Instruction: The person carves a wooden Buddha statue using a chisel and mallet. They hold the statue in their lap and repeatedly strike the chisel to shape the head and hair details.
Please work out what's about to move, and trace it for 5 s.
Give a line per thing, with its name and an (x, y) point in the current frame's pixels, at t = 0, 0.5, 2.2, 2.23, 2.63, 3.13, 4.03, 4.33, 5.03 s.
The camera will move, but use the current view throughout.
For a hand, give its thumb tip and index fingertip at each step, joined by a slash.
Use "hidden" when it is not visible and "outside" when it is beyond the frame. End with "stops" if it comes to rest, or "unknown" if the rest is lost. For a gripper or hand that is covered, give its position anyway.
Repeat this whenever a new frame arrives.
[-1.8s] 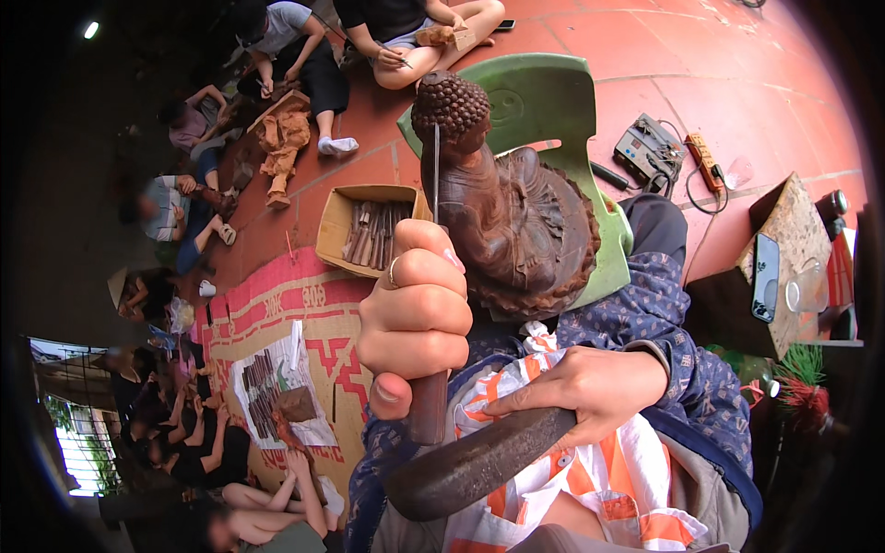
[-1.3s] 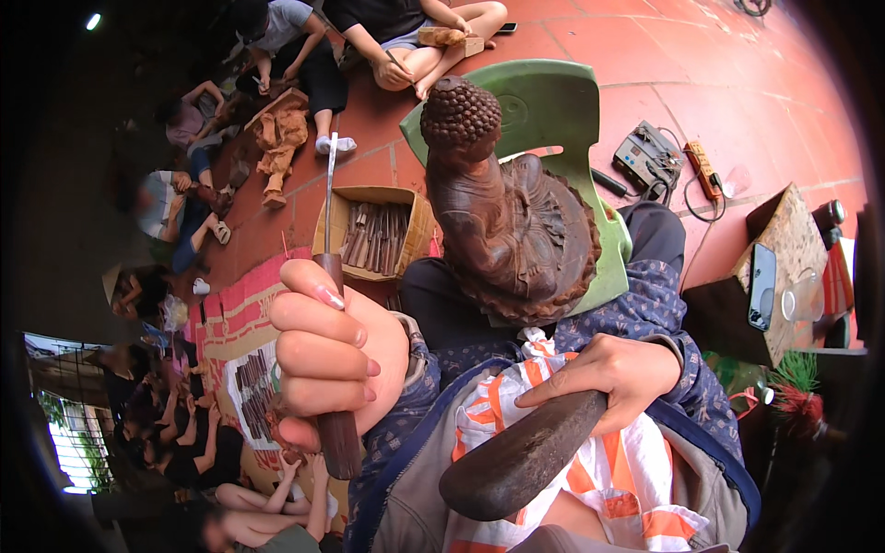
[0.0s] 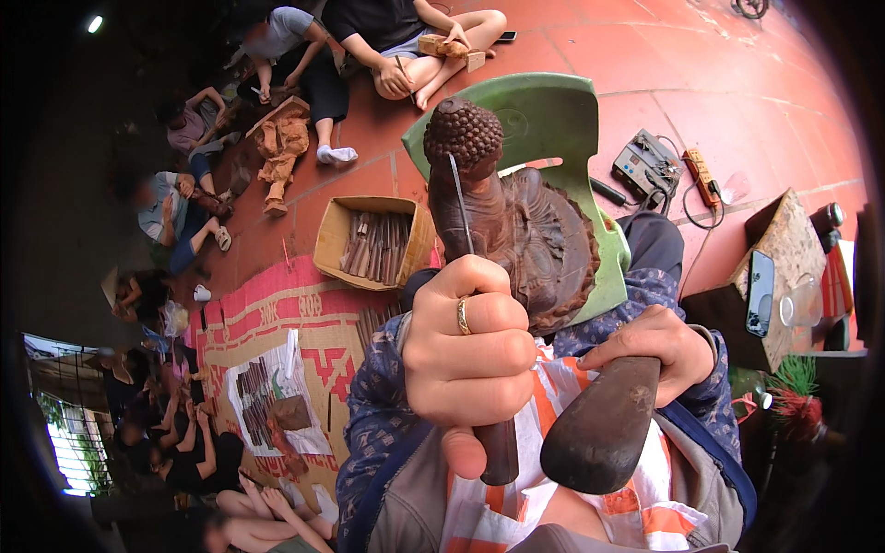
wooden-handled chisel: (480, 311) (456, 328) (556, 270) (556, 270) (557, 273) (577, 271) (547, 328) (550, 330) (600, 314)
dark wooden mallet: (608, 415) (510, 489) (739, 358) (738, 357) (742, 370) (736, 376) (613, 230) (618, 255) (580, 303)
left hand: (465, 492)/(510, 375) (395, 479)/(483, 364) (588, 347)/(617, 320) (589, 356)/(611, 322) (599, 385)/(610, 322) (614, 372)/(620, 312) (565, 359)/(604, 352) (562, 342)/(596, 333) (502, 304)/(505, 275)
right hand: (615, 403)/(588, 363) (567, 490)/(517, 446) (685, 278)/(712, 278) (686, 279)/(714, 279) (703, 299)/(736, 300) (728, 271)/(755, 292) (610, 271)/(625, 234) (608, 280)/(619, 239) (647, 412)/(623, 316)

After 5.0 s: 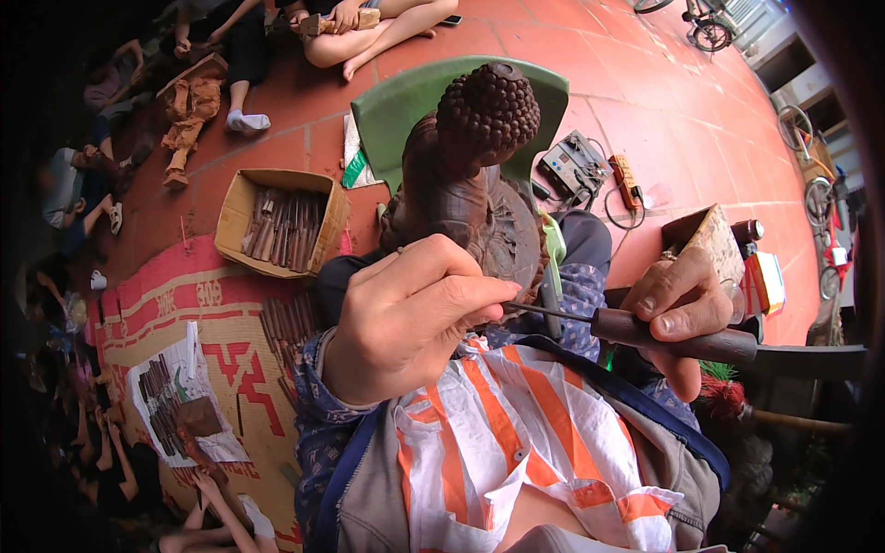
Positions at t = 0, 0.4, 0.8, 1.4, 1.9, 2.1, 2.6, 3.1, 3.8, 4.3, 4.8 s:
wooden-handled chisel: (622, 328) (611, 307) (640, 235) (635, 246) (591, 272) (578, 273) (620, 255) (640, 227) (648, 203) (683, 120) (686, 121)
left hand: (502, 314)/(514, 284) (497, 275)/(457, 174) (486, 204)/(448, 102) (485, 203)/(450, 113) (483, 203)/(453, 107) (485, 201)/(459, 102) (480, 204)/(451, 107) (481, 201)/(450, 107) (499, 233)/(486, 215) (496, 202)/(435, 107) (482, 199)/(446, 117)
right hand: (660, 411)/(642, 329) (548, 292)/(563, 275) (563, 188)/(588, 182) (557, 186)/(585, 185) (543, 196)/(566, 202) (520, 197)/(557, 198) (561, 209)/(585, 205) (567, 202)/(590, 197) (559, 216)/(574, 210) (595, 119)/(612, 120) (590, 123)/(612, 129)

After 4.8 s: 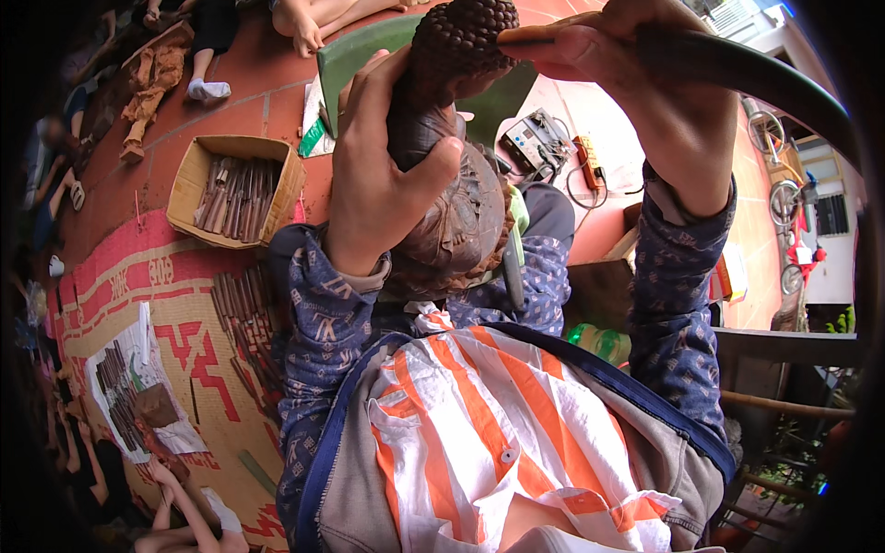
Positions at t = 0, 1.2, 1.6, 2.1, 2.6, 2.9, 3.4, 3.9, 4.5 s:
wooden-handled chisel: (678, 55) (677, 118) (678, 116) (683, 85) (646, 165) (689, 94) (682, 178) (627, 184) (625, 189)
dark wooden Buddha statue: (445, 159) (435, 158) (430, 165) (426, 169) (424, 169) (430, 168) (441, 151) stops
left hand: (448, 142)/(415, 56) (449, 141)/(424, 50) (453, 141)/(428, 51) (461, 135)/(432, 47) (462, 133)/(433, 47) (461, 132)/(432, 43) (467, 165)/(418, 63) (462, 178)/(418, 165) (487, 189)/(428, 114)
right hand: (576, 49)/(599, 58) (540, 79)/(572, 80) (524, 73)/(553, 77) (535, 73)/(544, 63) (489, 94)/(520, 85) (540, 86)/(550, 87) (599, 162)/(609, 149) (554, 178)/(570, 178) (542, 214)/(555, 215)

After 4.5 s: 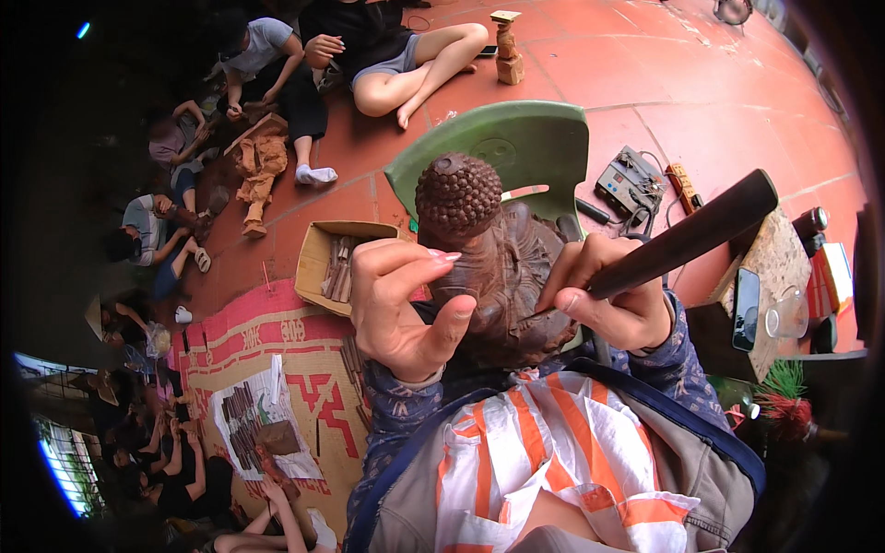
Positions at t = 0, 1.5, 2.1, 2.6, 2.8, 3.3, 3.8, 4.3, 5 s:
wooden-handled chisel: (636, 267) (392, 369) (419, 348) (382, 345) (389, 349) (407, 358) (421, 359) (426, 357) (405, 356)
dark wooden Buddha statue: (491, 263) (478, 273) (470, 272) stops
left hand: (495, 302)/(444, 258) (408, 309)/(389, 310) (430, 284)/(410, 287) (410, 281)/(392, 282) (415, 282)/(396, 283) (422, 286)/(403, 290) (427, 285)/(411, 288) (426, 278)/(408, 285) (415, 288)/(394, 287)
right hand: (555, 307)/(573, 303) (425, 261)/(395, 152) (419, 251)/(397, 151) (412, 252)/(395, 152) unknown

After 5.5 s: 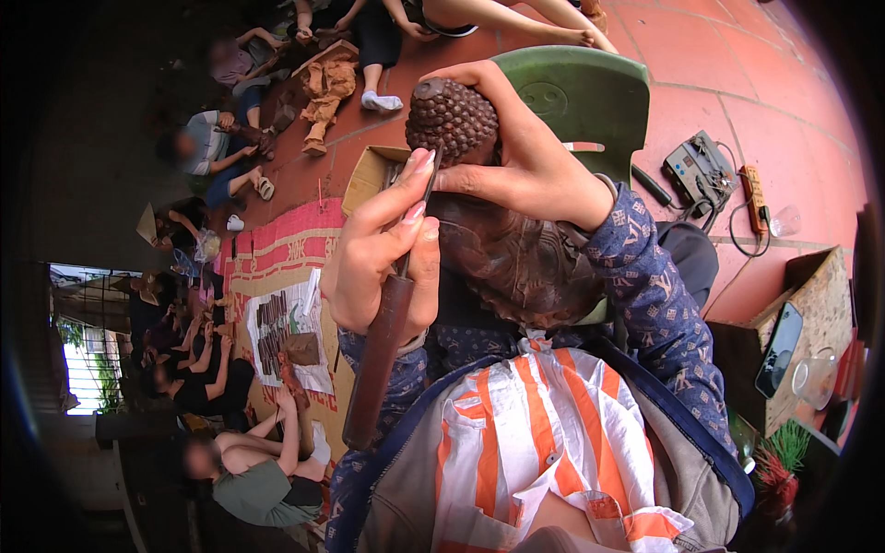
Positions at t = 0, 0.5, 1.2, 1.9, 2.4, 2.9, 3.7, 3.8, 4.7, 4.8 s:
wooden-handled chisel: (394, 293) (380, 306) (402, 308) (320, 313) (259, 273) (481, 227) (603, 355) (597, 362) (583, 364) (552, 375)
left hand: (431, 219)/(414, 215) (442, 255)/(420, 243) (431, 216)/(411, 222) (385, 239)/(360, 228) (322, 254)/(318, 242) (456, 315)/(451, 281) (530, 393)/(550, 288) (537, 416)/(568, 294) (603, 417)/(642, 413) (573, 431)/(616, 427)
right hand: (434, 185)/(428, 81) (435, 187)/(431, 84) (435, 185)/(426, 80) (436, 184)/(428, 78) (445, 189)/(440, 82) (543, 338)/(535, 216) (547, 377)/(557, 323) (543, 375)/(554, 326) (613, 315)/(647, 265) (615, 306)/(645, 261)

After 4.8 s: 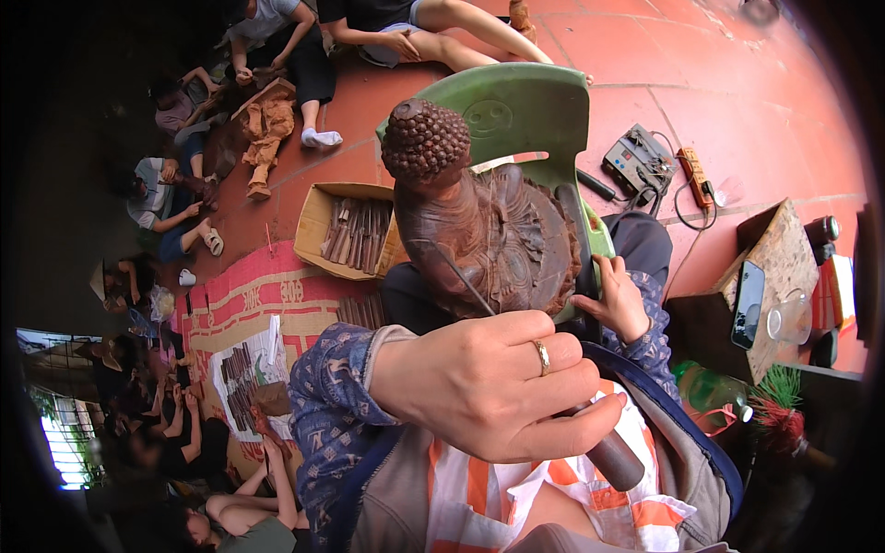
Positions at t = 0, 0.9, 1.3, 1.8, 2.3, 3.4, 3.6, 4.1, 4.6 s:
wooden-handled chisel: (539, 366) (366, 290) (268, 227) (276, 210) (259, 162) (267, 128) (247, 139) (256, 125) (259, 91)
left hand: (572, 415)/(614, 399) (473, 315)/(441, 280) (347, 180)/(311, 184) (364, 167)/(329, 166) (356, 147)/(331, 144) (377, 156)/(350, 136) (363, 131)/(340, 126) (363, 129)/(346, 122) (378, 117)/(368, 111)
right hand: (579, 301)/(600, 253) (493, 319)/(495, 307) (446, 216)/(468, 96) (422, 208)/(427, 111) (423, 210)/(431, 111) (424, 209)/(429, 111) (422, 209)/(424, 113) unknown

